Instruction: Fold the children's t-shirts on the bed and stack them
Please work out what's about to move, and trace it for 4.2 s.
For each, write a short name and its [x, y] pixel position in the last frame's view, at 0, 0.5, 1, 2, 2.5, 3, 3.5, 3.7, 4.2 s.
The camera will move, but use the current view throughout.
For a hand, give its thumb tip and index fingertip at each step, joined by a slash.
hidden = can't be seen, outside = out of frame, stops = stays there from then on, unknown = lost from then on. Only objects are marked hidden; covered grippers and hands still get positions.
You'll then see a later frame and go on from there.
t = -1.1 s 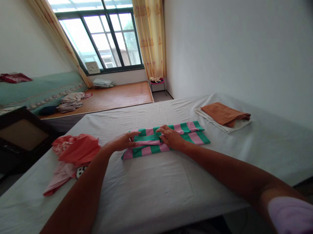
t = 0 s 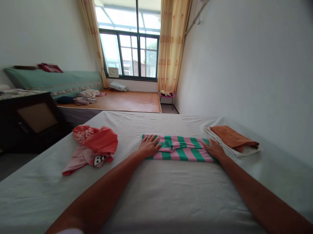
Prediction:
green and pink striped t-shirt: [180, 149] [180, 150] [159, 148] [159, 146] [198, 112] [222, 124] [250, 138] stops
coral t-shirt with lettered sleeves: [98, 142] [98, 142] [98, 142] [98, 142] [98, 142] [98, 142] [98, 142] [101, 145] [150, 135]
left hand: [161, 145]/[160, 138] [160, 146]/[160, 139] [146, 129]/[149, 132] [147, 139]/[148, 132] [144, 134]/[143, 130] [145, 136]/[145, 134] [123, 145]/[129, 141] [98, 150]/[105, 139] [163, 102]/[162, 103]
right hand: [203, 142]/[206, 141] [204, 145]/[203, 141] [168, 128]/[169, 122] [166, 140]/[166, 139] [203, 110]/[202, 108] unknown

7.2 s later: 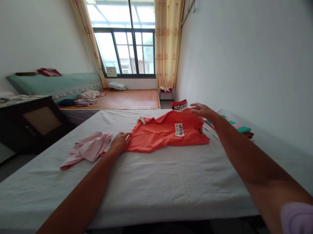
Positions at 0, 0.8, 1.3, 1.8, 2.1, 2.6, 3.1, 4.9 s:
coral t-shirt with lettered sleeves: [165, 132] [161, 133] [162, 132] [161, 129] [159, 129] [163, 145] [166, 137] [169, 144]
left hand: [130, 137]/[131, 134] [122, 131]/[123, 129] [123, 133]/[124, 130] [122, 132]/[124, 129] [123, 133]/[126, 129] [122, 146]/[122, 142] [122, 130]/[124, 129] [142, 128]/[144, 128]
right hand: [190, 110]/[188, 107] [197, 136]/[195, 132] [200, 145]/[196, 142] [197, 118]/[198, 116] [182, 136]/[179, 134] [209, 153]/[209, 156] unknown

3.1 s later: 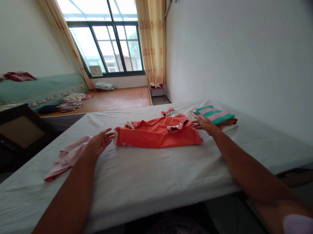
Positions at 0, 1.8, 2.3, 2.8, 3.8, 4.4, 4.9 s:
coral t-shirt with lettered sleeves: [157, 133] [162, 140] [160, 139] [147, 129] [145, 128] [144, 131] [143, 130]
left hand: [110, 132]/[112, 131] [133, 128]/[135, 128] [129, 124]/[129, 127] [114, 111]/[114, 111] [108, 138]/[106, 137] [110, 140]/[111, 143] [116, 144]/[117, 141]

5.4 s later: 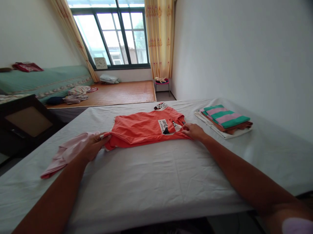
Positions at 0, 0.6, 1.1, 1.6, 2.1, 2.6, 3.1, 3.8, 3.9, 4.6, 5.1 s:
left hand: [111, 138]/[113, 136] [116, 140]/[111, 127] [114, 143]/[116, 140] [113, 145]/[114, 141] [113, 145]/[115, 141] [125, 146]/[128, 137] [121, 137]/[124, 134] [122, 128]/[120, 124] stops
right hand: [182, 131]/[183, 130] [187, 131]/[186, 124] [195, 135]/[194, 136] [184, 121]/[184, 123] [170, 117]/[168, 114] [166, 138]/[164, 130] [178, 131]/[178, 125] [177, 129]/[176, 124] [170, 128]/[169, 122] [169, 119]/[167, 115] [165, 116]/[165, 113]

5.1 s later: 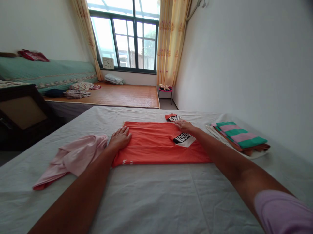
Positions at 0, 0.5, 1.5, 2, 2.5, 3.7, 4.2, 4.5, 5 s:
coral t-shirt with lettered sleeves: [157, 143] [158, 143] [157, 146] [160, 146] [161, 145] [158, 144] [161, 143] [164, 149] [163, 150]
left hand: [131, 134]/[129, 128] [140, 132]/[141, 132] [133, 125]/[132, 121] [149, 132]/[150, 127] [139, 129]/[137, 124] [129, 124]/[130, 121] [129, 125]/[132, 124] [124, 146]/[130, 147] [123, 148]/[125, 151]
right hand: [177, 125]/[176, 122] [176, 125]/[175, 122] [178, 126]/[176, 122] [161, 135]/[158, 129] [182, 126]/[183, 123] [176, 120]/[178, 118] [188, 123]/[186, 121] [199, 154]/[196, 156] [203, 158]/[194, 158]

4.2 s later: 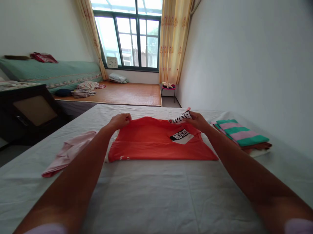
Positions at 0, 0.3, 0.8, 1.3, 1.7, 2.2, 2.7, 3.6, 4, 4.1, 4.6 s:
coral t-shirt with lettered sleeves: [157, 140] [160, 145] [159, 146] [158, 145] [160, 145] [160, 145] [159, 145] [160, 146] [169, 145] [173, 145] [179, 145]
left hand: [127, 122]/[130, 121] [122, 141]/[127, 142] [121, 144]/[123, 146] [120, 144]/[123, 146] [122, 140]/[124, 141] [119, 129]/[122, 125] [119, 129]/[120, 127] [123, 142]/[115, 144] [139, 131]/[139, 126] [151, 132]/[152, 126] [158, 128]/[154, 130]
right hand: [184, 120]/[183, 118] [194, 150]/[190, 153] [197, 155]/[188, 155] [191, 137]/[189, 134] [181, 149]/[176, 139] [181, 150]/[175, 141] [181, 150]/[175, 141] [184, 148]/[177, 141] [198, 135]/[193, 132] [198, 136]/[193, 134] [198, 136]/[193, 136]

